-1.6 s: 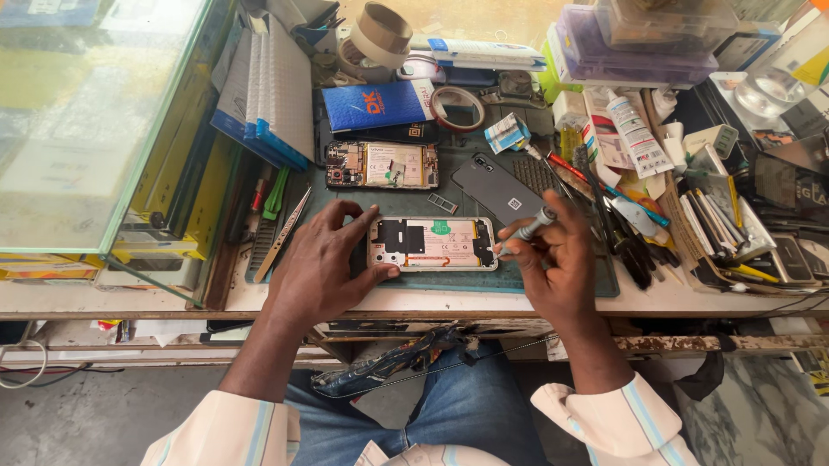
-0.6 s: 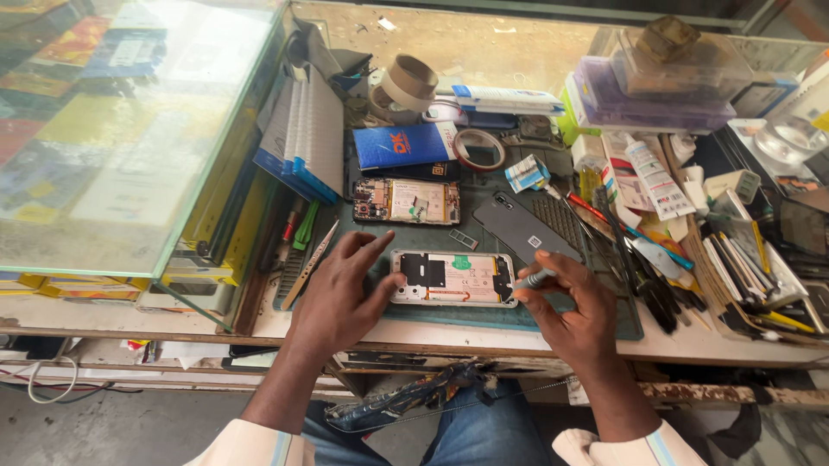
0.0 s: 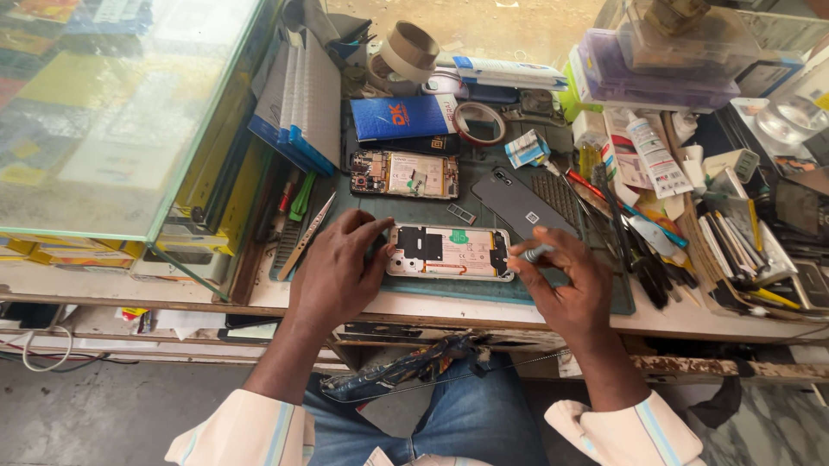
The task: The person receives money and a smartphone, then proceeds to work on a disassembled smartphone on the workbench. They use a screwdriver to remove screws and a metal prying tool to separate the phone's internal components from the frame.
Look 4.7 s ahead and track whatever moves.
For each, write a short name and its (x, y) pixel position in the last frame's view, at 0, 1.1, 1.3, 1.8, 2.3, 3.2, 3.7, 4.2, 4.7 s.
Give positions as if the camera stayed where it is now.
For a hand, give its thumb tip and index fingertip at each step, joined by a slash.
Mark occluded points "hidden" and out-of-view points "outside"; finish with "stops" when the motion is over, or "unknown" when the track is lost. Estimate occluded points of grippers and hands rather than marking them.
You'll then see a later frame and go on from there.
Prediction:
grey precision screwdriver: (531, 255) (525, 250) (521, 249) (522, 248) (522, 248) (536, 237) (558, 221) (573, 202) (545, 242)
right hand: (517, 261)/(540, 227) (533, 248)/(532, 214) (539, 257)/(531, 219) (543, 260)/(530, 218) (542, 259)/(530, 215) (522, 249)/(550, 199) (549, 222)/(565, 201) (565, 196)/(579, 188) (527, 249)/(563, 201)

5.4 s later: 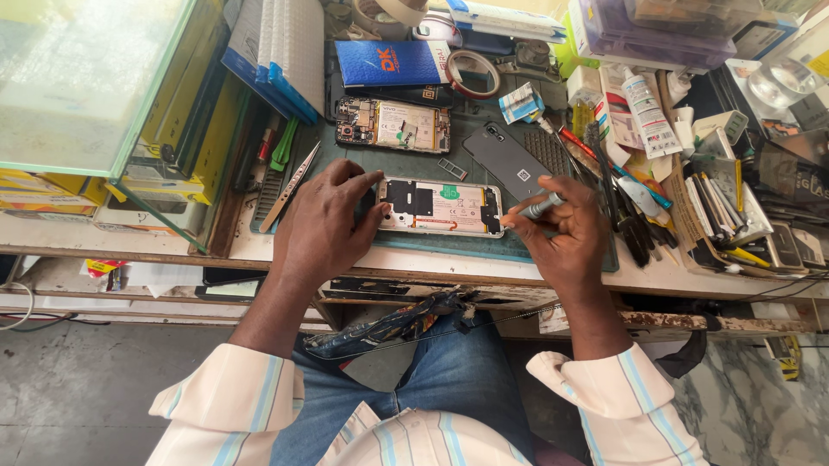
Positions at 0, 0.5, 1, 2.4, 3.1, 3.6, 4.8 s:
grey precision screwdriver: (535, 210) (530, 206) (528, 207) (524, 209) (572, 174) (588, 159) (521, 190)
right hand: (511, 217)/(544, 179) (514, 209)/(532, 165) (523, 209)/(527, 173) (530, 209)/(526, 178) (552, 178)/(573, 151) (581, 151)/(592, 148) (510, 201)/(512, 160)

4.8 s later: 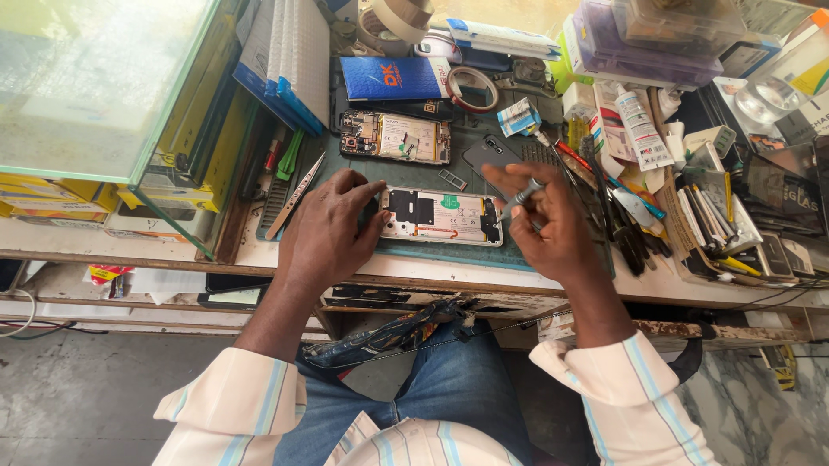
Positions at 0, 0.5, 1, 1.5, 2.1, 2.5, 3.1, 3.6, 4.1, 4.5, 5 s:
grey precision screwdriver: (519, 198) (522, 198) (522, 200) (521, 200) (546, 185) (575, 168) (526, 173) (521, 172) (502, 173) (519, 170) (520, 169)
right hand: (509, 209)/(510, 170) (542, 203)/(521, 156) (544, 200)/(520, 162) (546, 196)/(523, 163) (531, 196)/(579, 132) (558, 166)/(568, 161) (510, 176)/(540, 125) (507, 178)/(528, 135) (492, 183)/(490, 139) (511, 175)/(516, 135) (510, 178)/(514, 132)

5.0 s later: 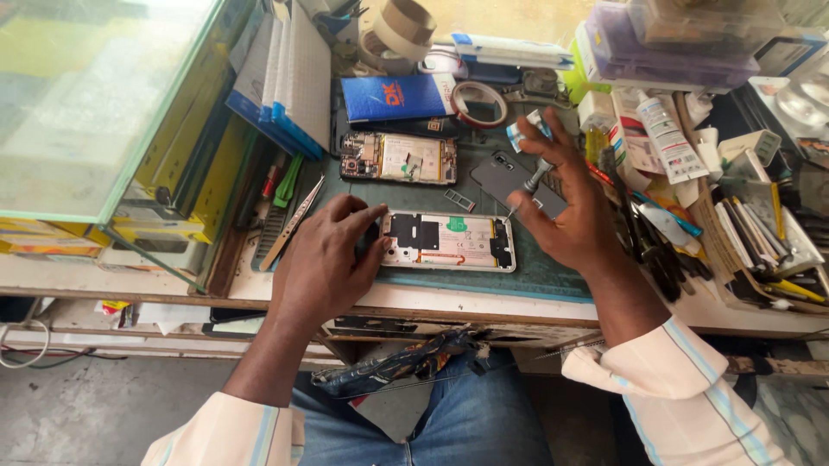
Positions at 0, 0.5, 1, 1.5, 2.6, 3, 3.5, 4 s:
grey precision screwdriver: (530, 188) (534, 187) (535, 187) (533, 186) (545, 182) (565, 169) (572, 167) (573, 168)
right hand: (519, 197)/(520, 148) (530, 196)/(533, 143) (528, 193)/(529, 141) (512, 203)/(549, 124) (525, 196)/(556, 134) (546, 173)/(571, 155) (551, 168)/(575, 156) (558, 163)/(573, 154)

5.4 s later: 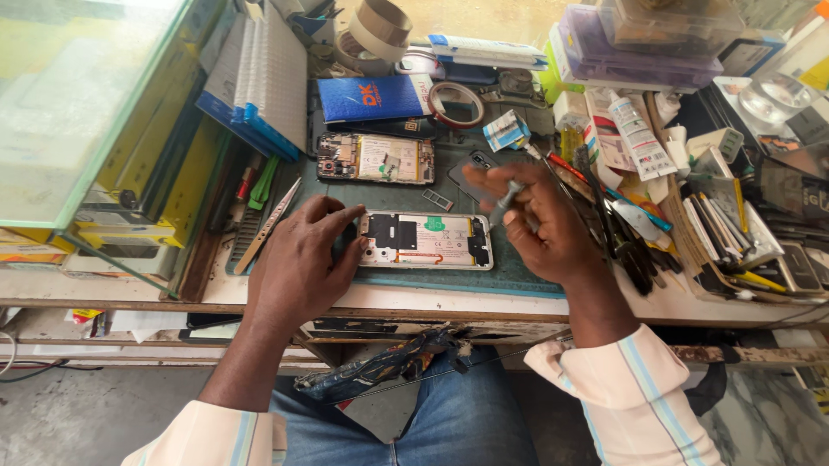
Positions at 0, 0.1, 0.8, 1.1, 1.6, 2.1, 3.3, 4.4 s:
grey precision screwdriver: (503, 206) (506, 204) (508, 203) (510, 202) (511, 201) (526, 185) (503, 185) (506, 196)
right hand: (497, 212)/(491, 176) (485, 220)/(495, 175) (526, 205)/(497, 166) (525, 208)/(499, 166) (520, 204)/(504, 159) (514, 199)/(548, 125) (486, 202)/(511, 140) (482, 204)/(495, 155)

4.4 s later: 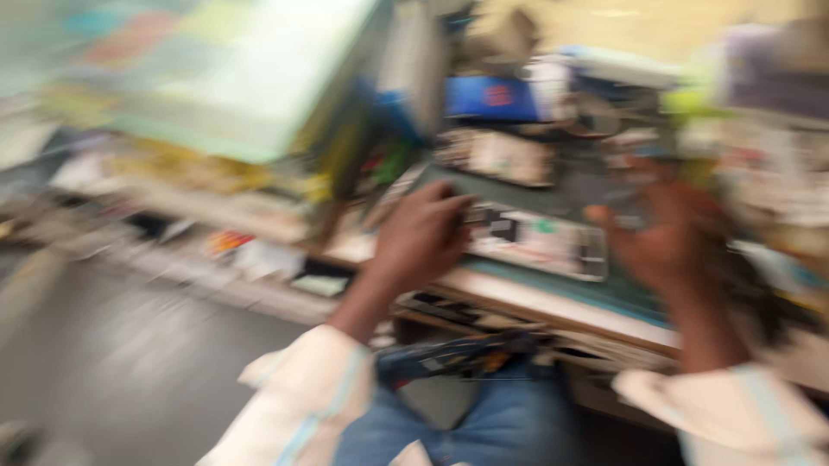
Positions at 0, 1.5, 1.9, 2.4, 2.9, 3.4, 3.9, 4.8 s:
grey precision screwdriver: (624, 207) (607, 195) (612, 198) (612, 191) (666, 179) (662, 179) (661, 177) (646, 188)
left hand: (466, 227)/(471, 200) (466, 227)/(468, 199) (470, 226)/(472, 198) (461, 223)/(466, 199) (465, 224)/(467, 201) (465, 222)/(465, 198) (473, 224)/(471, 192) (489, 260)/(490, 186)
right hand: (596, 211)/(621, 165) (628, 205)/(621, 146) (619, 201)/(621, 151) (606, 195)/(626, 142) (649, 178)/(662, 170) (642, 174)/(657, 165) (642, 176)/(661, 165) (629, 198)/(663, 144)

